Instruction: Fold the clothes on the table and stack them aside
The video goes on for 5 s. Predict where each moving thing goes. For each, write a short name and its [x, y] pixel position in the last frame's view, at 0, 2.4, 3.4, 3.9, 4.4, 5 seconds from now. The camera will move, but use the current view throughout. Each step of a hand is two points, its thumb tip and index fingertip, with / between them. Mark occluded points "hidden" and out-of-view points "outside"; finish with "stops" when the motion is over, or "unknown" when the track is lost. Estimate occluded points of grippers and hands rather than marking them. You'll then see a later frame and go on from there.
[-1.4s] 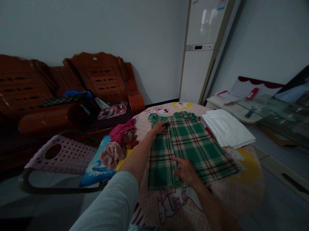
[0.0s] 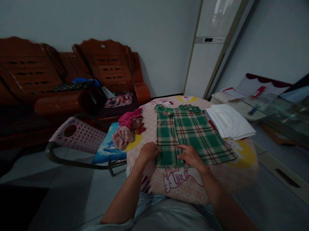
green plaid dress: [187, 135] [188, 138] [179, 137] stops
left hand: [159, 151]/[155, 152] [205, 115]/[205, 114] [182, 115]/[182, 113] [176, 115]/[178, 113] [176, 133]/[176, 127] [176, 135]/[175, 128]
right hand: [178, 157]/[176, 147] [226, 143]/[223, 142] [190, 152]/[187, 151] [187, 149]/[187, 153] [190, 151]/[188, 146] [187, 144]/[186, 140]

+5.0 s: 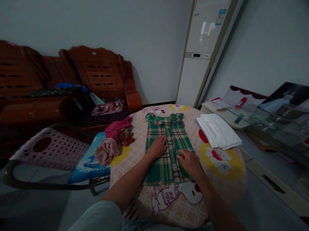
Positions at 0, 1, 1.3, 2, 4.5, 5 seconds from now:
green plaid dress: [169, 146] [168, 148] [168, 147] [168, 148] [168, 135] [166, 131]
left hand: [168, 145]/[166, 137] [171, 126]/[173, 122] unknown
right hand: [179, 155]/[177, 151] [170, 154]/[171, 144] [170, 154]/[170, 144] [169, 154]/[169, 145] [184, 135]/[179, 134] [183, 147]/[175, 142]

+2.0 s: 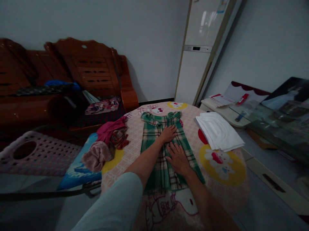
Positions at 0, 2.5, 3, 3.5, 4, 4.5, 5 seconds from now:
green plaid dress: [165, 150] [164, 137] [163, 132] [164, 133] [169, 151] [167, 159] [169, 157]
left hand: [176, 134]/[177, 128] [154, 142]/[164, 144] [156, 156]/[162, 148] unknown
right hand: [166, 157]/[166, 147] [182, 136]/[177, 136] [182, 149]/[173, 144] [182, 151]/[181, 152] [192, 175]/[190, 177] [177, 144]/[177, 149] [175, 116]/[173, 118]

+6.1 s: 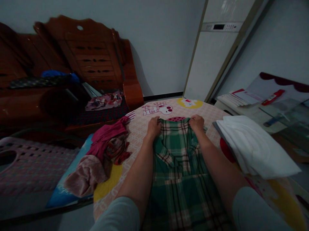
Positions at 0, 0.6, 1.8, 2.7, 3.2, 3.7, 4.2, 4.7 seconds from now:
green plaid dress: [181, 172] [177, 176] stops
left hand: [159, 123]/[161, 117] [151, 126]/[151, 126] [156, 124]/[157, 120] [160, 124]/[164, 123] [159, 120]/[159, 120] [158, 122]/[156, 121] [159, 122]/[160, 117] [166, 125]/[169, 124]

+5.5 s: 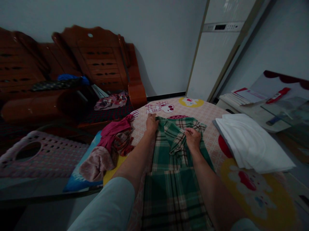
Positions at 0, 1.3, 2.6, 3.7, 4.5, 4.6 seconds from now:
left hand: [157, 121]/[157, 116] [170, 132]/[173, 127] [173, 133]/[174, 126] [176, 126]/[180, 126] [179, 123]/[180, 121] [180, 124]/[181, 124]
right hand: [185, 131]/[184, 129] [185, 130]/[183, 126] [180, 151]/[181, 150] [183, 142]/[183, 144] [184, 140]/[185, 141] [184, 140]/[184, 141]

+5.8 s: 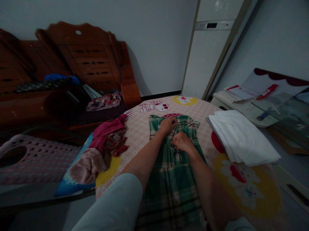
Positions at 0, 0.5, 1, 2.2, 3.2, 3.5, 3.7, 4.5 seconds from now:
green plaid dress: [170, 167] [170, 167] [170, 167] [176, 167] [179, 168] [179, 168] [180, 168] [173, 166]
left hand: [176, 124]/[175, 123] [176, 123]/[175, 122] [175, 123]/[175, 122] [179, 129]/[179, 124] [189, 123]/[187, 120] [189, 118]/[189, 119] [187, 118]/[188, 115] [168, 115]/[170, 112]
right hand: [172, 142]/[174, 147] [173, 142]/[173, 143] [175, 142]/[175, 143] [197, 129]/[195, 131] [191, 134]/[191, 132] [191, 133]/[191, 132] [192, 133]/[191, 132] [191, 131]/[186, 126]

